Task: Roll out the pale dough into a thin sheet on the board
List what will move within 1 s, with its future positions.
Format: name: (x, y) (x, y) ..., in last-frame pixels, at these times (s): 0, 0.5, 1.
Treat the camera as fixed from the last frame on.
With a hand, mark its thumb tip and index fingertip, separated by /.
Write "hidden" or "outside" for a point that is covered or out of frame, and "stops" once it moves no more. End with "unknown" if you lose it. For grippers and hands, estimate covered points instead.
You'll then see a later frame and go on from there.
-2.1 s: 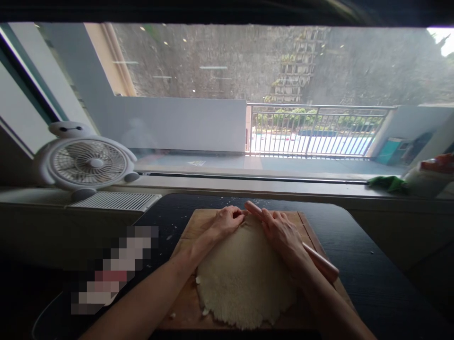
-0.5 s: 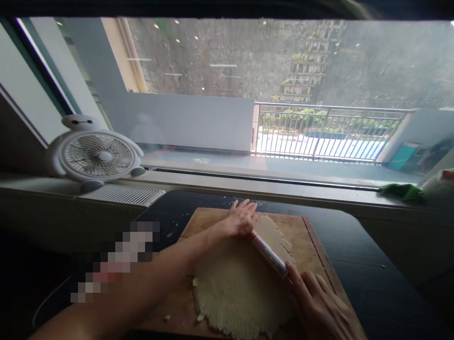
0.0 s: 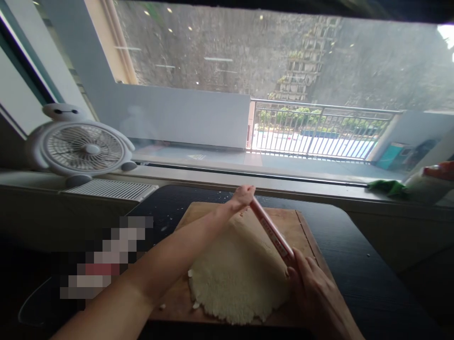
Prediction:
left hand: (256, 191)/(254, 199) (250, 215)/(249, 214) (247, 216)/(248, 214)

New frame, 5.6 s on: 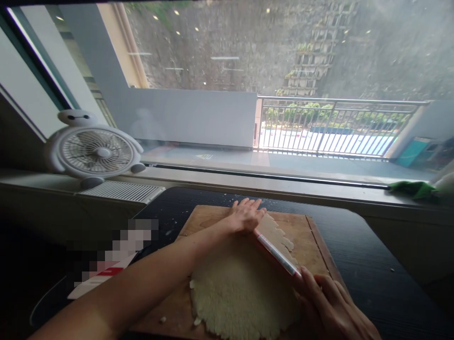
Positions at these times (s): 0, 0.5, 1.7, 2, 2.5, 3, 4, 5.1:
plastic wrap roll with red print: (279, 256) (284, 256) (271, 252) (290, 267) (285, 271) (283, 267) stops
left hand: (266, 208)/(261, 201) (229, 188)/(230, 197) unknown
right hand: (307, 298)/(299, 267) (315, 293)/(303, 274) (307, 301)/(292, 271) (330, 337)/(319, 296) (326, 339)/(315, 297) stops

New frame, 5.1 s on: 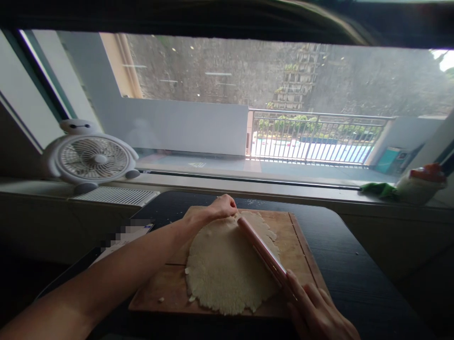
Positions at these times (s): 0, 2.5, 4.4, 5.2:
plastic wrap roll with red print: (265, 253) (261, 242) (261, 241) (263, 238)
left hand: (235, 213)/(236, 214) (247, 204)/(247, 209) (261, 202)/(257, 202) (239, 185)/(242, 188)

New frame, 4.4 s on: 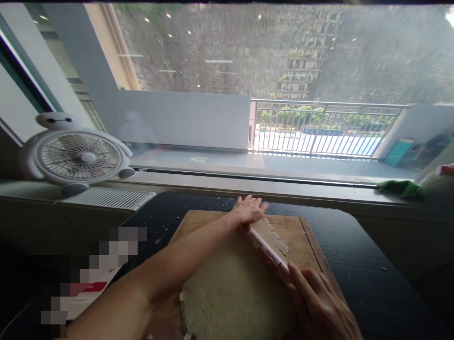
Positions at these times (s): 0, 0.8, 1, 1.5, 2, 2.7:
plastic wrap roll with red print: (270, 255) (273, 252) (277, 253) (282, 244) (280, 246) (278, 245)
left hand: (268, 206)/(264, 204) (243, 186)/(246, 189) (235, 213)/(234, 217) (241, 224)/(243, 224) (245, 224)/(243, 223) (240, 223)/(236, 224)
right hand: (298, 293)/(284, 266) (299, 288)/(292, 273) (301, 288)/(295, 277) (306, 283)/(298, 271) (309, 288)/(300, 273) (305, 288)/(299, 272)

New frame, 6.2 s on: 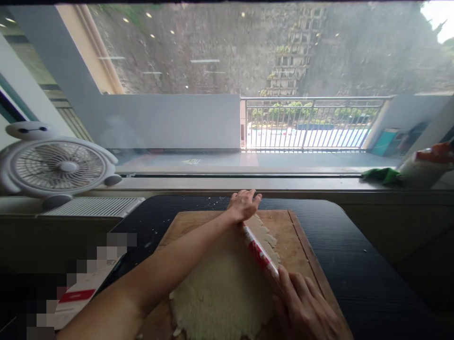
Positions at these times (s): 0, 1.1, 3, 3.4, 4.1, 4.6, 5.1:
pale dough sheet: (226, 281) (227, 278) hidden (226, 282) (224, 278) (213, 290) (212, 290)
plastic wrap roll with red print: (260, 254) (279, 245) (281, 249) stops
left hand: (262, 195)/(258, 194) (218, 235)/(219, 233) unknown
right hand: (279, 295)/(275, 268) (305, 300)/(299, 271) (307, 306)/(299, 274) stops

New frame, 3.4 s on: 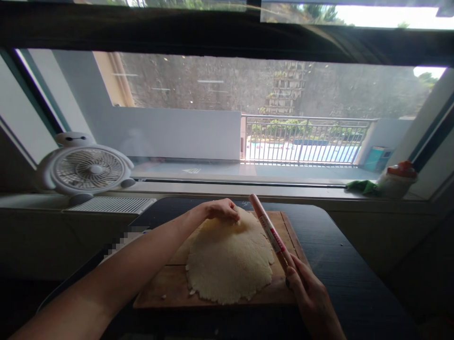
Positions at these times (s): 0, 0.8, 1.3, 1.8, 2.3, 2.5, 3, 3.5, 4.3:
pale dough sheet: (230, 256) (228, 256) (219, 264) (219, 262) (217, 265) stops
plastic wrap roll with red print: (272, 235) (272, 236) (272, 236) (271, 236) (256, 245) (237, 243) (237, 253) (249, 244) (250, 243)
left hand: (240, 221)/(237, 223) (231, 213)/(224, 218) (206, 225)/(199, 231) (231, 218)/(228, 217) (210, 211)/(211, 214) (221, 196)/(222, 201) (226, 216)/(230, 215) (210, 223)/(212, 226) (215, 219)/(214, 222)
right hand: (289, 271)/(285, 254) (289, 273)/(286, 255) (289, 274)/(286, 256) (289, 274)/(286, 255) (277, 275)/(274, 255) (260, 273)/(255, 255) unknown

